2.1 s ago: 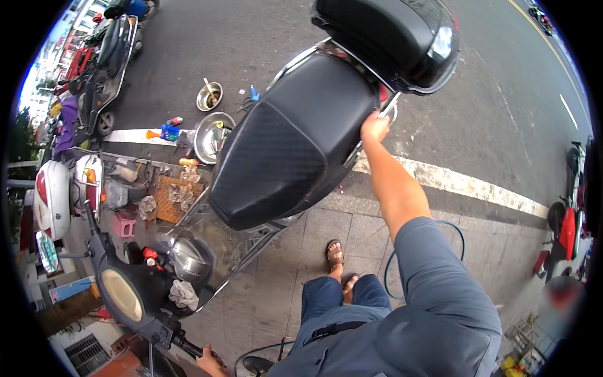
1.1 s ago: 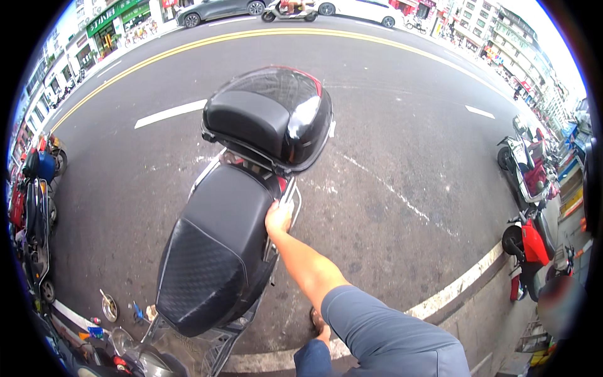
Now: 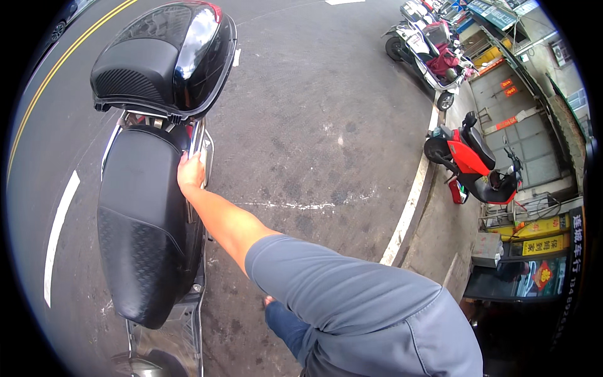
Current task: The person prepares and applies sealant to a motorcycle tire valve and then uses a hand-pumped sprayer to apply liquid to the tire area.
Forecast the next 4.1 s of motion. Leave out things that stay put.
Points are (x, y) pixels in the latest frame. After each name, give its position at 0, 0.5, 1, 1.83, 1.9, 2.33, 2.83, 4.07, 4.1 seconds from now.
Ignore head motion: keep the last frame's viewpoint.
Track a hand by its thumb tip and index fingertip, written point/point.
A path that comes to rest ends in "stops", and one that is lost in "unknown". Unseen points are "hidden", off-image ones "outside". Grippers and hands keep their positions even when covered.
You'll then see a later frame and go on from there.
black scooter with top box: (146, 259) (167, 120) (220, 45) (284, 2) outside outside (345, 8) (405, 38) (406, 39)
left hand: outside (137, 261)/(141, 263) (155, 140)/(155, 145) (231, 17)/(227, 17) (236, 10)/(232, 11) outside outside/(297, 1) (385, 16)/(384, 15) (387, 17)/(385, 16)
right hand: (186, 152)/(193, 158) (229, 56)/(233, 63) (269, 21)/(271, 28) (323, 7)/(323, 12) (327, 7)/(327, 12) (350, 11)/(349, 16) (383, 30)/(381, 35) (433, 79)/(429, 83) (435, 82)/(431, 86)

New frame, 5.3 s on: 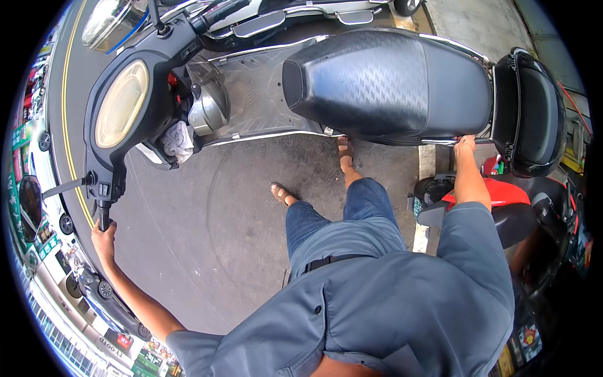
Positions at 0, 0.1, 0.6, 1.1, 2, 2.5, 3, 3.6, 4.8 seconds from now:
black scooter with top box: (347, 87) (341, 90) (329, 132) (346, 140) (342, 133) (347, 136) (351, 123) (375, 93) (544, 217)
left hand: (112, 224)/(110, 226) (112, 226)/(111, 228) (116, 230)/(113, 238) (179, 243)/(176, 251) (179, 238)/(175, 245) (177, 237)/(174, 243) (181, 235)/(179, 242) (229, 189)/(220, 192) (488, 251)/(485, 249)
right hand: (471, 132)/(465, 133) (472, 131)/(466, 132) (476, 113)/(467, 113) (470, 99)/(464, 111) (468, 107)/(461, 111) (465, 110)/(458, 113) (457, 114)/(448, 119) (365, 210)/(362, 213) (360, 321)/(360, 319)

